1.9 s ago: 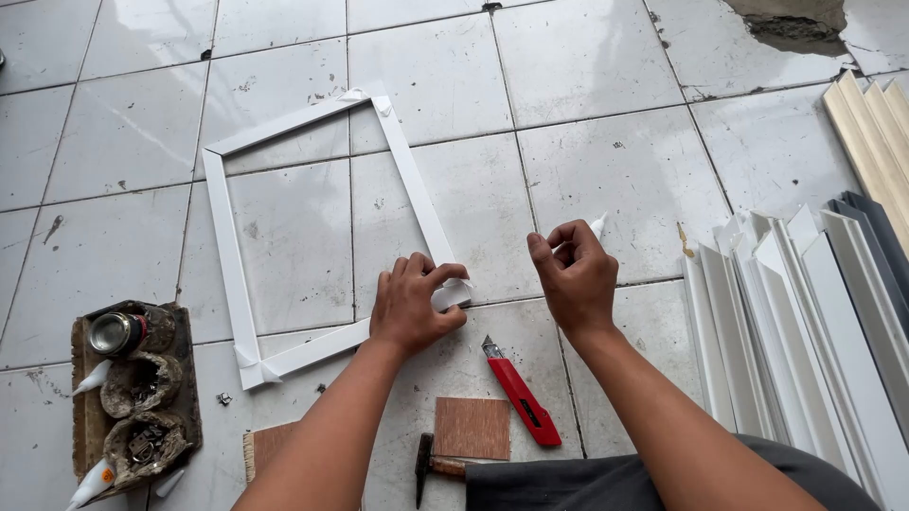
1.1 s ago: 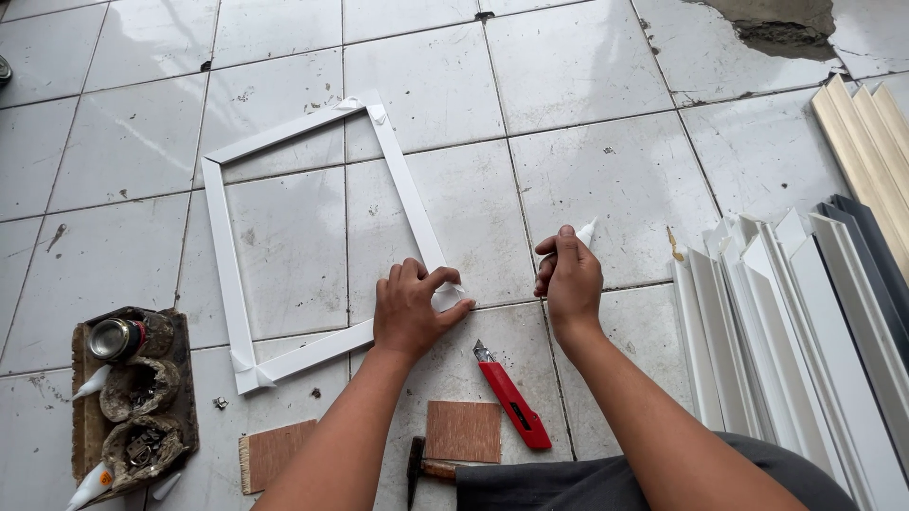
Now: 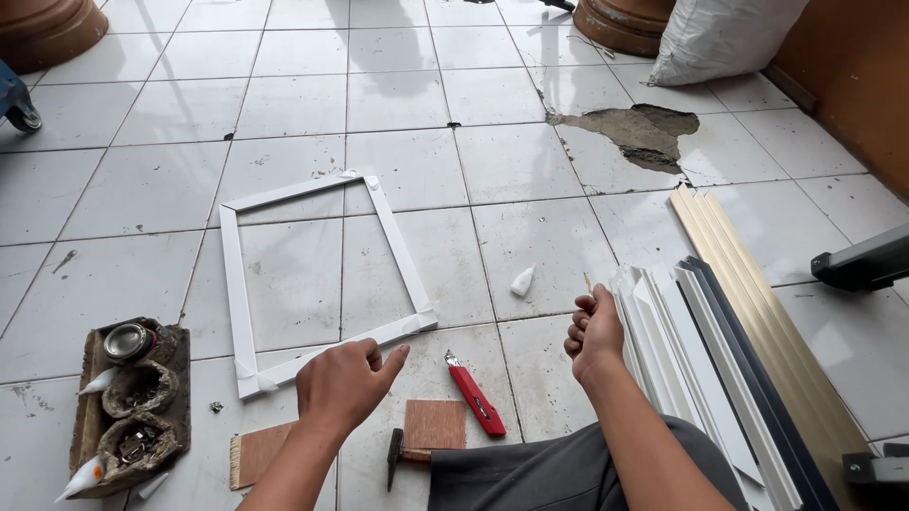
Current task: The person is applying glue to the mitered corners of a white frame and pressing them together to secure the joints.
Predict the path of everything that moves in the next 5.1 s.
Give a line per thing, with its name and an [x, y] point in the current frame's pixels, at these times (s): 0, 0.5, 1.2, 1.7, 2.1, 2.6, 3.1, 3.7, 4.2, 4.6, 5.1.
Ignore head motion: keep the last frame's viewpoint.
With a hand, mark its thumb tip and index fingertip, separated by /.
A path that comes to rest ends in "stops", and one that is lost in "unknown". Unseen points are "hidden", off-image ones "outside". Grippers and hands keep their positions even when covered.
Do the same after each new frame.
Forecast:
white rectangular frame: [324, 278] [344, 253] [368, 242] [366, 243] [366, 245] [356, 233] [343, 248] [328, 245] [316, 259] [347, 246] [366, 254]
left hand: [402, 348]/[371, 384] [363, 351]/[379, 323] [359, 346]/[382, 323] [361, 342]/[387, 325] [354, 342]/[379, 324] [372, 311]/[340, 309] [322, 295]/[304, 279] [338, 319]/[366, 292] [398, 203]/[367, 176] [452, 212]/[428, 181] [450, 317]/[470, 281]
right hand: [604, 287]/[584, 303] [490, 296]/[481, 311] [470, 330]/[472, 338] [472, 332]/[475, 337] [472, 331]/[475, 336] [453, 358]/[467, 364] [447, 347]/[460, 356] [447, 338]/[457, 348] [440, 354]/[455, 357] [467, 327]/[474, 338] [526, 284]/[541, 296]

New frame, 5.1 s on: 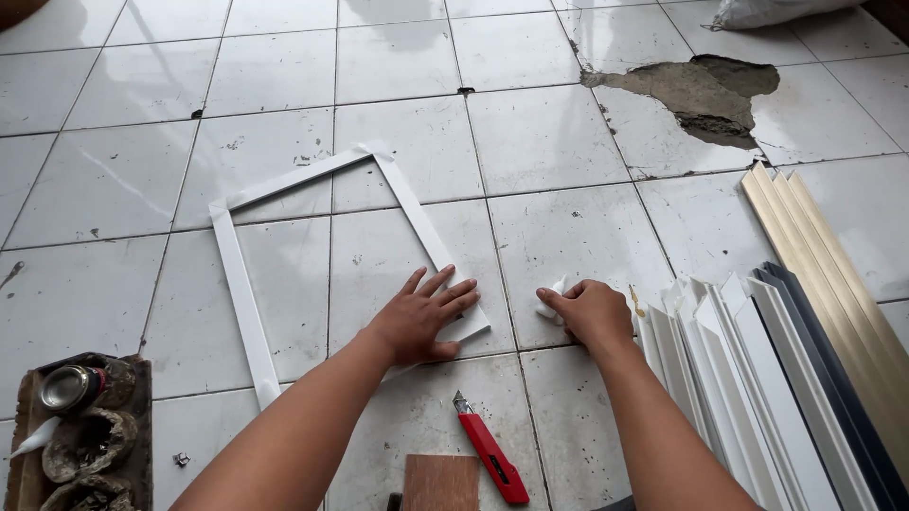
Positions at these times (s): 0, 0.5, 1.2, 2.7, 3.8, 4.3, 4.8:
white rectangular frame: [341, 277] [314, 324] [302, 331] [310, 317] stops
small white glue bottle: [552, 301] [564, 328] [548, 364] stops
red utility knife: [491, 453] [491, 453] [474, 508] outside stops
left hand: [454, 343]/[479, 293] [428, 411]/[455, 363] outside/[452, 479] [437, 417]/[422, 400] [435, 414]/[448, 376] [435, 417]/[449, 382] [431, 417]/[446, 383]
right hand: [550, 298]/[569, 308] [553, 335]/[571, 320] [559, 398]/[581, 379] [434, 422]/[449, 415] [465, 414]/[456, 370] [463, 420]/[458, 375] [448, 397]/[477, 374]

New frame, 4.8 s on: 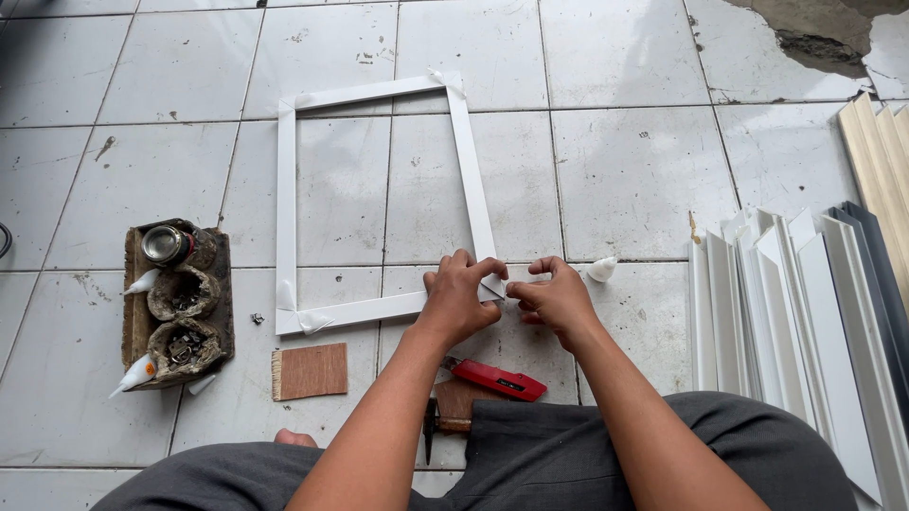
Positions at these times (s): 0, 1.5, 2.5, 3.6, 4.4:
left hand: [486, 305]/[502, 278] [477, 259]/[464, 268] [488, 306]/[473, 286] [491, 309]/[493, 259] [490, 307]/[497, 263]
right hand: [504, 288]/[531, 274] [508, 293]/[508, 281] stops

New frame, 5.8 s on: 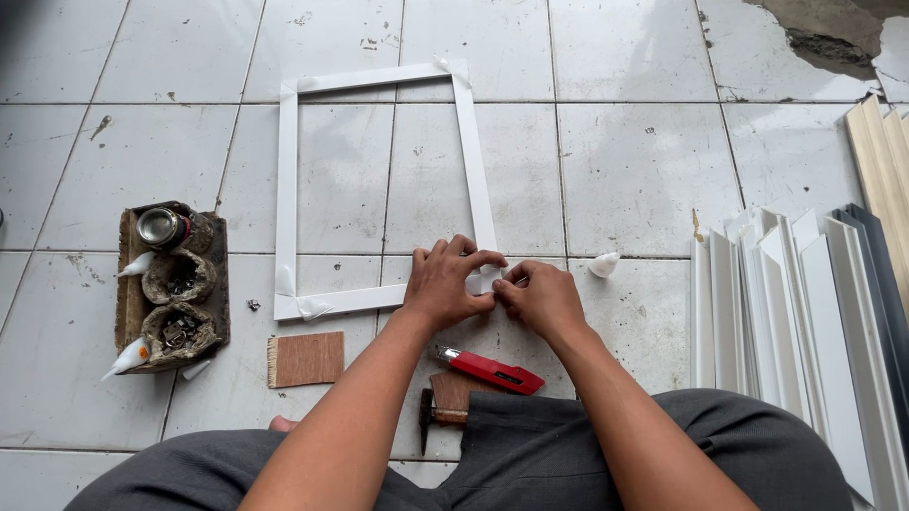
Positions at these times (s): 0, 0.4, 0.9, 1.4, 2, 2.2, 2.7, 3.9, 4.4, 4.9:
white rectangular frame: [385, 190] [388, 188] [386, 188] [384, 189] [370, 185] [368, 181] [366, 182] [369, 181] [374, 180] [385, 171]
small white glue bottle: [604, 264] [604, 264] [604, 264] [604, 264] [604, 264] [604, 264] [604, 264] [604, 264] [594, 230] [548, 254]
red utility knife: [490, 369] [490, 369] [490, 369] [490, 369] [480, 370] [516, 336] [509, 307] [523, 346] stops
left hand: [491, 296]/[504, 260] [491, 297]/[502, 259] [493, 295]/[505, 266] [493, 295]/[503, 267] [487, 273]/[494, 248] [487, 269]/[500, 241] stops
right hand: [503, 288]/[507, 290] [503, 289]/[507, 292] [504, 290]/[506, 291] [513, 282]/[503, 306] [495, 392]/[499, 366] [523, 354]/[529, 338] [505, 299]/[508, 317] [565, 301]/[576, 304] [580, 235]/[576, 220] [549, 268]/[545, 250]

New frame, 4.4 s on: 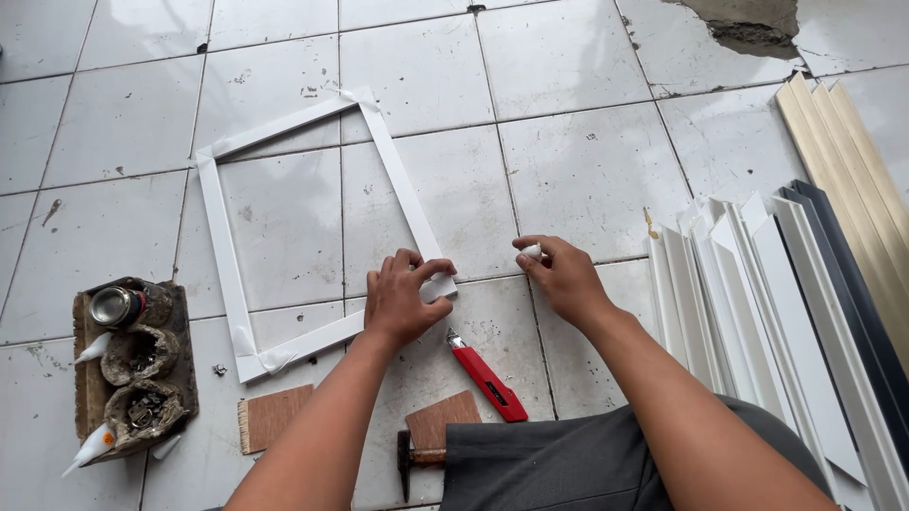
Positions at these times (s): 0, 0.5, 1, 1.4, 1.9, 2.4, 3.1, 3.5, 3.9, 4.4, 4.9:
small white glue bottle: [534, 253] [495, 282] [483, 290] [488, 290] [484, 291] [484, 291] [484, 292] [542, 244] [559, 243] [552, 249] [552, 249]
right hand: [523, 259]/[519, 244] [502, 294]/[497, 276] [494, 299]/[490, 285] [497, 301]/[492, 286] [493, 299]/[489, 285] [495, 300]/[493, 290] [495, 300]/[492, 291] [537, 252]/[541, 236] [547, 261]/[570, 222] [460, 294]/[468, 271] [480, 302]/[474, 274]

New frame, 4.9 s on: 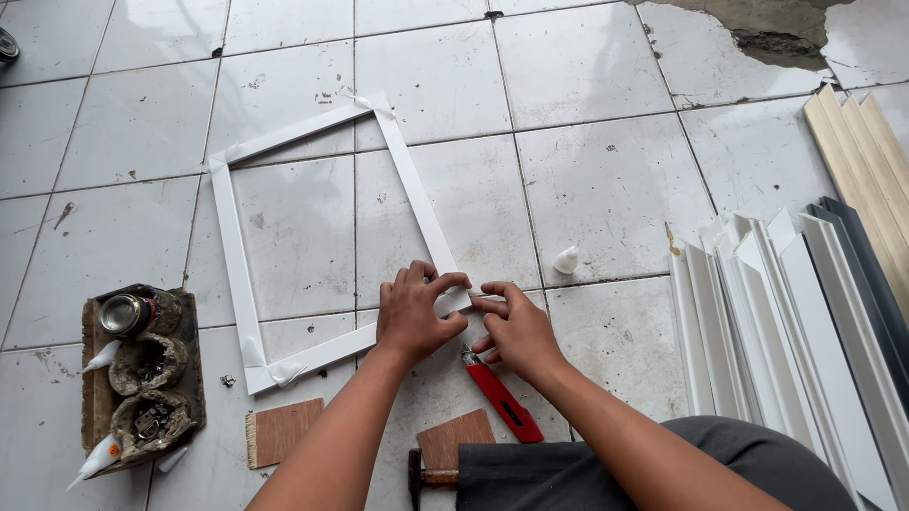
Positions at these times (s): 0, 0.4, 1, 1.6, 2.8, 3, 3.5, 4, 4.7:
white rectangular frame: [334, 241] [343, 229] [341, 230] [341, 232] [390, 263] [380, 280] [387, 262] stops
left hand: [454, 314]/[466, 285] [450, 319]/[467, 287] [457, 316]/[464, 291] [402, 342]/[413, 288] [396, 402]/[366, 393] [444, 378]/[402, 361] [440, 366]/[406, 364] [426, 361]/[406, 362] [424, 357]/[399, 359]
right hand: [492, 323]/[486, 293] [507, 289]/[510, 315] [518, 269]/[514, 326] [525, 272]/[512, 316] [505, 322]/[465, 338] [494, 328]/[454, 343] [472, 343]/[464, 341] [469, 337]/[460, 343] [469, 341]/[472, 348]

